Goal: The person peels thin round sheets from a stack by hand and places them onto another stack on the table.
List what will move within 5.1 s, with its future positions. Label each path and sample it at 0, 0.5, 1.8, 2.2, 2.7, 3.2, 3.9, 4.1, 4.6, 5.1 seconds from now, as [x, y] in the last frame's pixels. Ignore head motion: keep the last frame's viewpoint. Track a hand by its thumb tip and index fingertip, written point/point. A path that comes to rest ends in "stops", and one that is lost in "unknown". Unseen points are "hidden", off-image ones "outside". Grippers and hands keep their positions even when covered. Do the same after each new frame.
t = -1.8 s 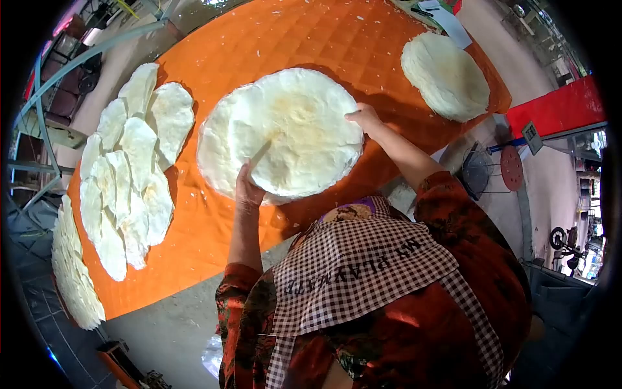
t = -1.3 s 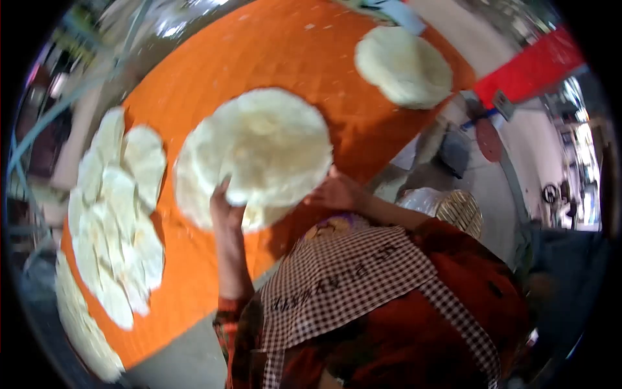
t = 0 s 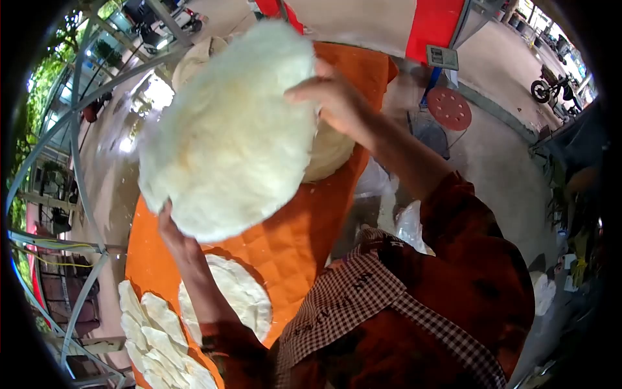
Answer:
stack of thin round white sheets: [231, 134] [326, 83] [257, 145] [200, 350] stops
stack of thin round white sheets: [233, 297] [233, 297] [233, 297] [233, 297] [236, 278] [238, 276] [232, 267] [239, 275] stops
left hand: [168, 200]/[176, 183] [265, 155]/[260, 153] [315, 171]/[297, 161] [276, 328]/[280, 328] [252, 354]/[251, 347] [236, 349]/[234, 335] [247, 333]/[246, 330] [246, 333]/[245, 330] [243, 337]/[240, 333] [241, 337]/[239, 332]
right hand: [291, 94]/[279, 69] [347, 125]/[346, 119] [287, 101]/[279, 89] [249, 297]/[238, 291] [234, 324]/[235, 323] [238, 338]/[226, 331] [173, 295]/[173, 292] [110, 225]/[109, 221] [234, 332]/[232, 328] [244, 334]/[228, 333]

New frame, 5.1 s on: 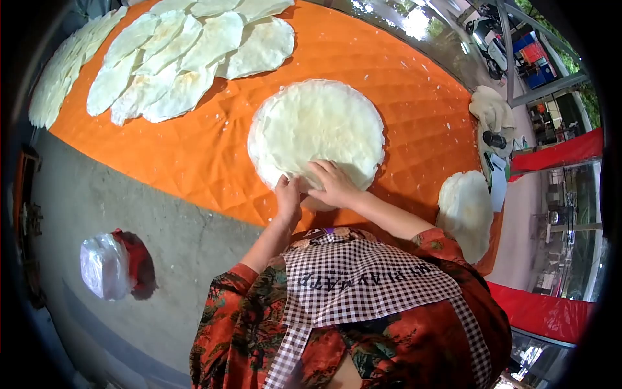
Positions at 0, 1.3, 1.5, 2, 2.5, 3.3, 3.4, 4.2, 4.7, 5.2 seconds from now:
stack of thin round white sheets: [316, 139] [319, 144] [319, 143] [316, 143] [317, 141] [314, 146] [325, 121] [308, 146] [313, 134] [318, 112]
left hand: [296, 176]/[299, 170] [274, 175]/[268, 170] [275, 171]/[279, 167] [283, 183]/[286, 174] [291, 175]/[289, 172] [291, 179]/[290, 176] [290, 181]/[290, 176] [264, 178]/[258, 174] [275, 177]/[278, 175] [285, 179]/[280, 172]
right hand: [316, 187]/[312, 164] [332, 169]/[329, 163] [331, 164]/[329, 158] [311, 175]/[311, 170] [306, 189]/[310, 172] [384, 87]/[380, 87] [345, 139]/[340, 143] [363, 106]/[351, 103] [300, 183]/[297, 167] [364, 62]/[357, 57]

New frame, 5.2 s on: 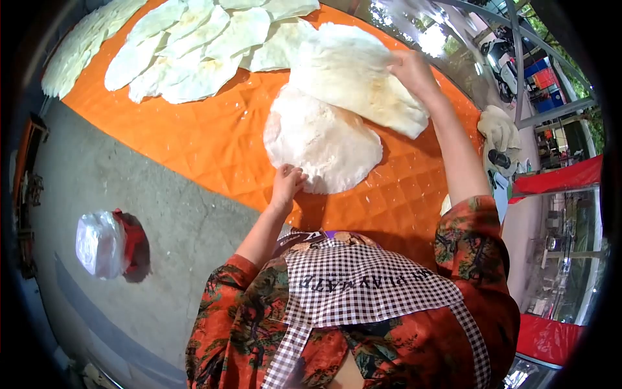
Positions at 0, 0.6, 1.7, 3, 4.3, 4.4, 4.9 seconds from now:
stack of thin round white sheets: [335, 112] [343, 96] [328, 113] [336, 149] [328, 166] [331, 171] [397, 193]
left hand: [298, 171]/[293, 164] [297, 180]/[293, 166] [282, 154]/[285, 156] [291, 167]/[289, 160] [269, 182]/[266, 167] [266, 179]/[263, 166] [355, 188]/[356, 169]
right hand: [386, 68]/[380, 63] [396, 33]/[390, 27] [325, 143]/[321, 144] [383, 147]/[375, 149] [369, 141]/[370, 137] [375, 151]/[374, 145] [429, 182]/[429, 174]

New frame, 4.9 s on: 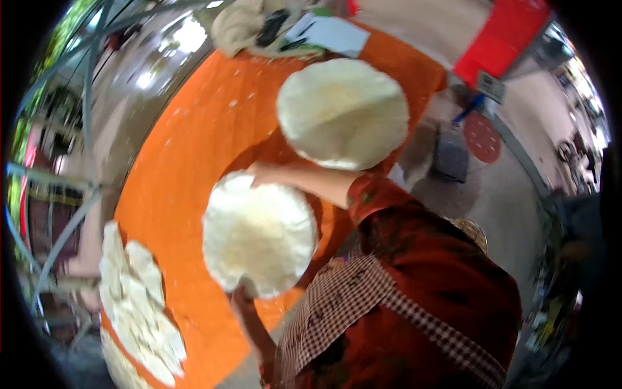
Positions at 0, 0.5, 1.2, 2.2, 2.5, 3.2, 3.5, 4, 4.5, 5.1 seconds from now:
stack of thin round white sheets: [259, 234] [251, 232] [255, 254] [254, 255] [256, 252] [338, 106] [346, 107] [341, 112] stops
left hand: [242, 287]/[230, 275] [213, 276]/[201, 274] [277, 295]/[278, 290] [246, 305]/[252, 295] [243, 300]/[249, 288] [366, 151]/[363, 143] [376, 144]/[379, 143] [265, 147]/[269, 155] [341, 134]/[321, 109] [261, 334]/[254, 332]
right hand: [252, 189]/[246, 182] [265, 194]/[262, 192] [284, 235]/[281, 239] [270, 221]/[269, 209] [272, 220]/[262, 205] [351, 59]/[335, 50] [355, 66]/[341, 57] [405, 65]/[391, 75] [372, 66]/[364, 46] [254, 293]/[240, 279]

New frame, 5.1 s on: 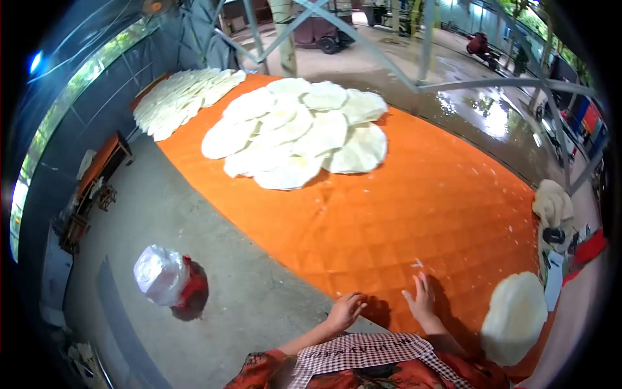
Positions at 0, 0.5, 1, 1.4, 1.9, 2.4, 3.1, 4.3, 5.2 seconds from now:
bunch of thin round white sheets: [249, 104] [249, 104] [249, 104] [241, 104] [239, 133] [246, 97] [258, 95] [279, 92] [278, 124]
left hand: [364, 305]/[362, 297] [218, 231]/[218, 229] [191, 166]/[191, 166] [192, 150]/[191, 149] [191, 149]/[191, 148] [194, 141]/[194, 140] [195, 140]/[194, 141] [218, 125]/[217, 124] [219, 126]/[218, 126]
right hand: [405, 293]/[416, 278] [335, 215]/[342, 217] [237, 125]/[238, 126] [244, 102]/[248, 102] [249, 133]/[256, 129] [258, 88]/[263, 87] [265, 82]/[269, 81] [289, 85]/[293, 85] [296, 124]/[306, 123]

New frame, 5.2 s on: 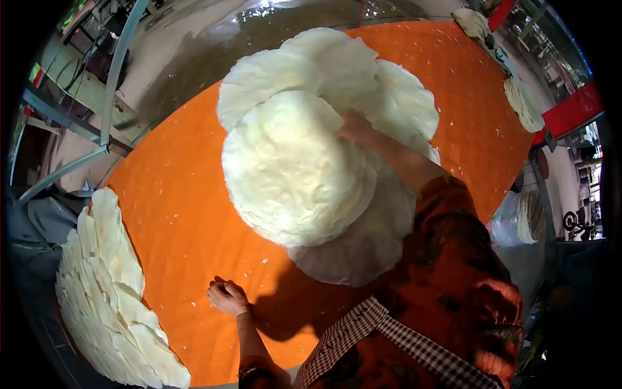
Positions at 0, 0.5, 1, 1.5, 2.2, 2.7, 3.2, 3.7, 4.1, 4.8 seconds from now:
bunch of thin round white sheets: [294, 167] [289, 174] [245, 86] [266, 104] [343, 214] [348, 217] [384, 223] [508, 180] [502, 120] [497, 131]
left hand: [226, 283]/[221, 286] [225, 283]/[222, 286] [225, 282]/[222, 285] [225, 280]/[222, 284] [226, 283]/[219, 284] [345, 315]/[344, 315] [416, 287]/[422, 280] [447, 204]/[455, 198] [480, 129]/[486, 130] [498, 150]/[489, 148]
right hand: [340, 136]/[343, 121] [307, 134]/[295, 124] [293, 61]/[296, 58] [306, 89]/[315, 92] [401, 197]/[399, 174] [391, 192]/[389, 175] [406, 203]/[396, 191] [537, 165]/[528, 152] [532, 146]/[523, 135] [521, 160]/[517, 156]

